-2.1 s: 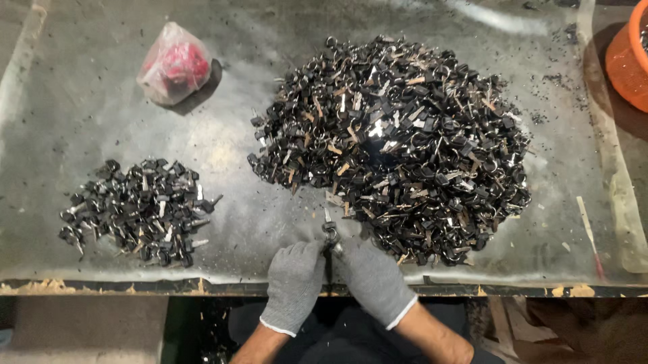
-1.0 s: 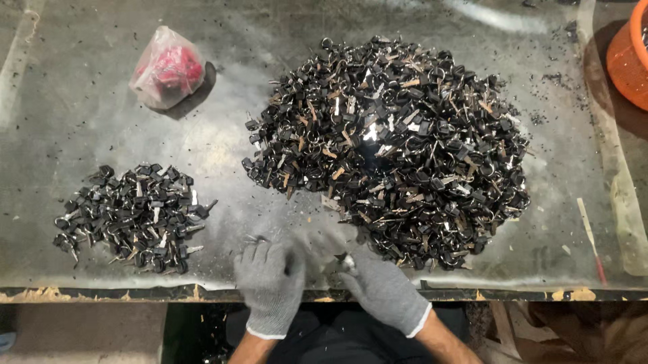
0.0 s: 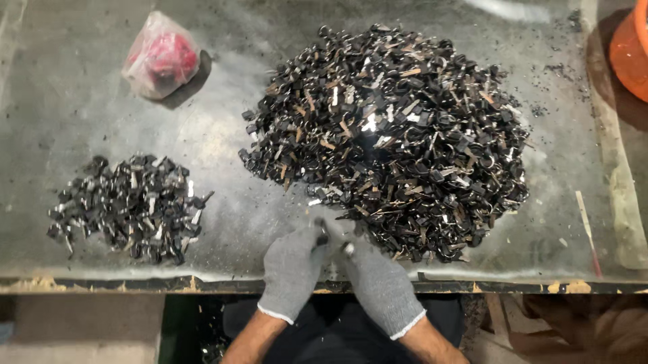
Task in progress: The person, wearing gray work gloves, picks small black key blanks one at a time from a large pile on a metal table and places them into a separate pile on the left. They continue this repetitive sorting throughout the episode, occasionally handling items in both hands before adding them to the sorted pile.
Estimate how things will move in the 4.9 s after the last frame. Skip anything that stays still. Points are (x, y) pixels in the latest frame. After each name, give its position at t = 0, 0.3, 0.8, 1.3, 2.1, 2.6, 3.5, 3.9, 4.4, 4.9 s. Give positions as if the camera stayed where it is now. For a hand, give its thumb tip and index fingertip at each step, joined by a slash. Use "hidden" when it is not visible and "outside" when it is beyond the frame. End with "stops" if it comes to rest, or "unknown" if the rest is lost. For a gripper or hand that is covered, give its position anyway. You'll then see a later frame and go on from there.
small metal hand tool: (348, 249) (334, 244) (336, 241) (332, 247) (336, 252) (348, 261) (334, 248) (332, 243) (334, 241) (334, 247)
black-headed keys on a ring: (321, 233) (326, 238) (332, 235) (337, 235) (335, 235) (336, 242) hidden hidden hidden hidden
left hand: (322, 250)/(320, 230) (318, 250)/(320, 240) (321, 251)/(325, 235) (316, 255)/(326, 233) (322, 262)/(316, 261) (329, 269)/(328, 252) (319, 252)/(319, 242) (316, 257)/(322, 236) (321, 244)/(322, 238) (317, 253)/(321, 242)
right hand: (348, 267)/(353, 249) (335, 257)/(348, 241) (346, 249)/(351, 243) (342, 257)/(345, 250) (330, 271)/(339, 257) (349, 275)/(352, 258) (340, 252)/(348, 247) (345, 256)/(346, 244) (349, 247)/(353, 243) (349, 254)/(353, 246)

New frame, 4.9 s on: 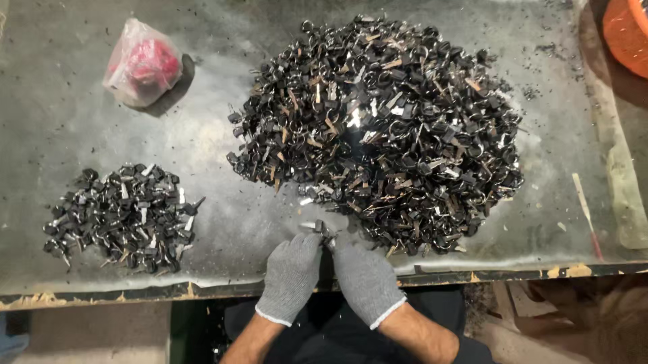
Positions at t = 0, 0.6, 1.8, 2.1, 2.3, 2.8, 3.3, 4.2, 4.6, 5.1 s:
small metal hand tool: (332, 244) (334, 242) (345, 234) (343, 249) (334, 255) (337, 248) (337, 246) (338, 244) (347, 240) (342, 250)
black-headed keys on a ring: (322, 229) (329, 228) (335, 229) (338, 236) (332, 233) (332, 234) hidden hidden hidden hidden
left hand: (315, 251)/(318, 240) (316, 248)/(312, 227) (323, 253)/(317, 241) (320, 253)/(315, 245) (317, 255)/(320, 235) (317, 257)/(323, 242) (319, 216)/(326, 200) (322, 250)/(319, 238) (321, 253)/(320, 244) (323, 252)/(319, 249)
right hand: (347, 250)/(351, 241) (338, 254)/(343, 241) (343, 247)/(354, 236) (351, 261)/(359, 250) (350, 264)/(347, 252) (342, 256)/(347, 240) (341, 258)/(345, 244) (337, 260)/(344, 250) (341, 256)/(352, 242) (347, 259)/(349, 230)

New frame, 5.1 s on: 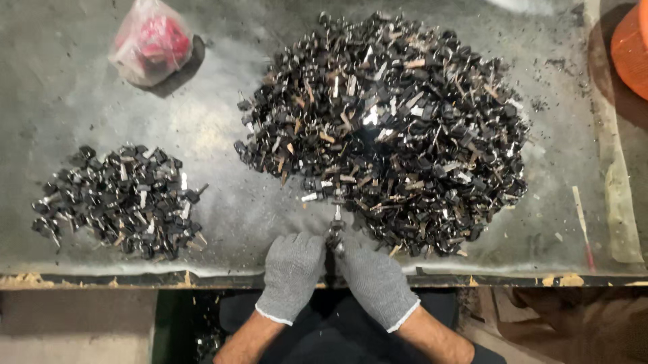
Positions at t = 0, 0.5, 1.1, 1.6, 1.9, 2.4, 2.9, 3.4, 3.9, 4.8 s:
small metal hand tool: (340, 248) (334, 248) (344, 247) (335, 243) (339, 245) (336, 242) (338, 237) (331, 248) (343, 239) (330, 258)
black-headed keys on a ring: hidden hidden (336, 239) (333, 230) (332, 228) (334, 229) (329, 232) (329, 230) (321, 228) (324, 227)
left hand: (321, 248)/(318, 245) (323, 254)/(316, 256) (335, 240)/(330, 227) (319, 247)/(317, 236) (321, 250)/(319, 240) (322, 247)/(322, 238) (321, 246)/(323, 234) (315, 251)/(320, 236) (318, 252)/(318, 239) (316, 265)/(322, 242)
right hand: (345, 256)/(349, 228) (333, 262)/(341, 248) (358, 265)/(356, 260) (335, 256)/(344, 242) (334, 260)/(342, 241) (344, 252)/(351, 219) (341, 253)/(348, 240) (344, 255)/(347, 249) (337, 249)/(348, 240) (344, 264)/(344, 254)

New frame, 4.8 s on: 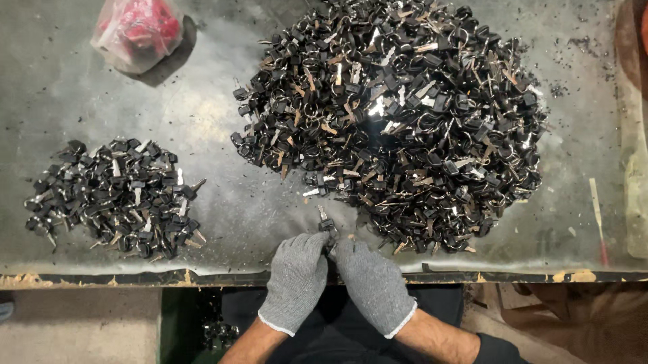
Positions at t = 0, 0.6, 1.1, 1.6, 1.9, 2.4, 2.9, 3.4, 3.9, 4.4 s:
small metal hand tool: (333, 251) (348, 234) (339, 238) (344, 240) (340, 243) (351, 230) (331, 233) (336, 232) (340, 229) (335, 233)
black-headed keys on a ring: (327, 226) (328, 227) (188, 173) stops
black-headed keys on a ring: hidden hidden hidden (345, 227) (326, 235) (327, 224) (328, 217) stops
left hand: (320, 259)/(325, 235) (321, 249)/(322, 232) (315, 226)/(317, 214) (338, 241)/(341, 223) (318, 239)/(313, 218) (315, 240)/(316, 226) stops
right hand: (348, 257)/(347, 246) (346, 245)/(355, 234) (343, 252)/(349, 225) (354, 256)/(358, 253) (340, 255)/(348, 245) (355, 248)/(363, 243) (346, 241)/(346, 228) (344, 244)/(348, 229) (339, 247)/(346, 225) (340, 243)/(344, 206)

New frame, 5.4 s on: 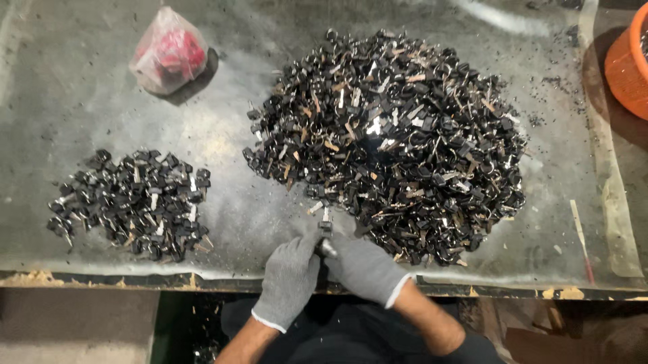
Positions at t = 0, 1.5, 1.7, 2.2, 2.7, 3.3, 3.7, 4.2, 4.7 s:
small metal hand tool: (327, 247) (327, 267) (351, 251) (332, 248) (343, 253) (341, 250) (337, 256) (337, 248) (334, 256)
black-headed keys on a ring: hidden (326, 247) (326, 232) (326, 236) (327, 235) (331, 237) (331, 230) (331, 233) (338, 239)
left hand: (312, 255)/(318, 231) (319, 244)/(327, 228) (312, 247)/(319, 223) (315, 250)/(317, 241) (322, 252)/(319, 232) (318, 260)/(324, 244) (319, 255)/(323, 228) (320, 256)/(321, 244) (323, 264)/(319, 263)
right hand: (328, 266)/(333, 248) (331, 282)/(339, 269) (346, 267)/(351, 246) (337, 254)/(343, 224) (343, 262)/(346, 234) (347, 256)/(352, 241) (349, 263)/(350, 233) (340, 260)/(343, 237) (344, 265)/(350, 259)

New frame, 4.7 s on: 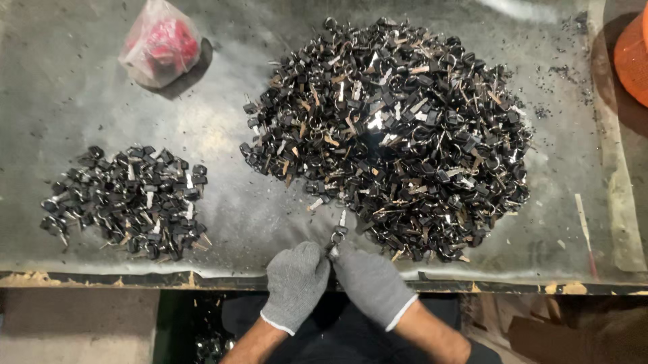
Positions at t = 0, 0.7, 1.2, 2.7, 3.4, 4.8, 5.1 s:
small metal hand tool: (334, 252) (339, 242) hidden (331, 245) (334, 236) (333, 248) (338, 244)
black-headed keys on a ring: hidden hidden (344, 236) (327, 234) (331, 230) (334, 235) (335, 235)
left hand: (324, 260)/(320, 259) (317, 213)/(309, 208) (328, 245)/(331, 231) (315, 250)/(319, 236) (316, 246)/(322, 235) (318, 256)/(316, 254) (321, 255)/(319, 256)
right hand: (345, 260)/(351, 255) (338, 254)/(341, 239) (346, 269)/(351, 255) (338, 251)/(343, 229) (346, 245)/(348, 239) (345, 258)/(352, 253) (345, 246)/(353, 235)

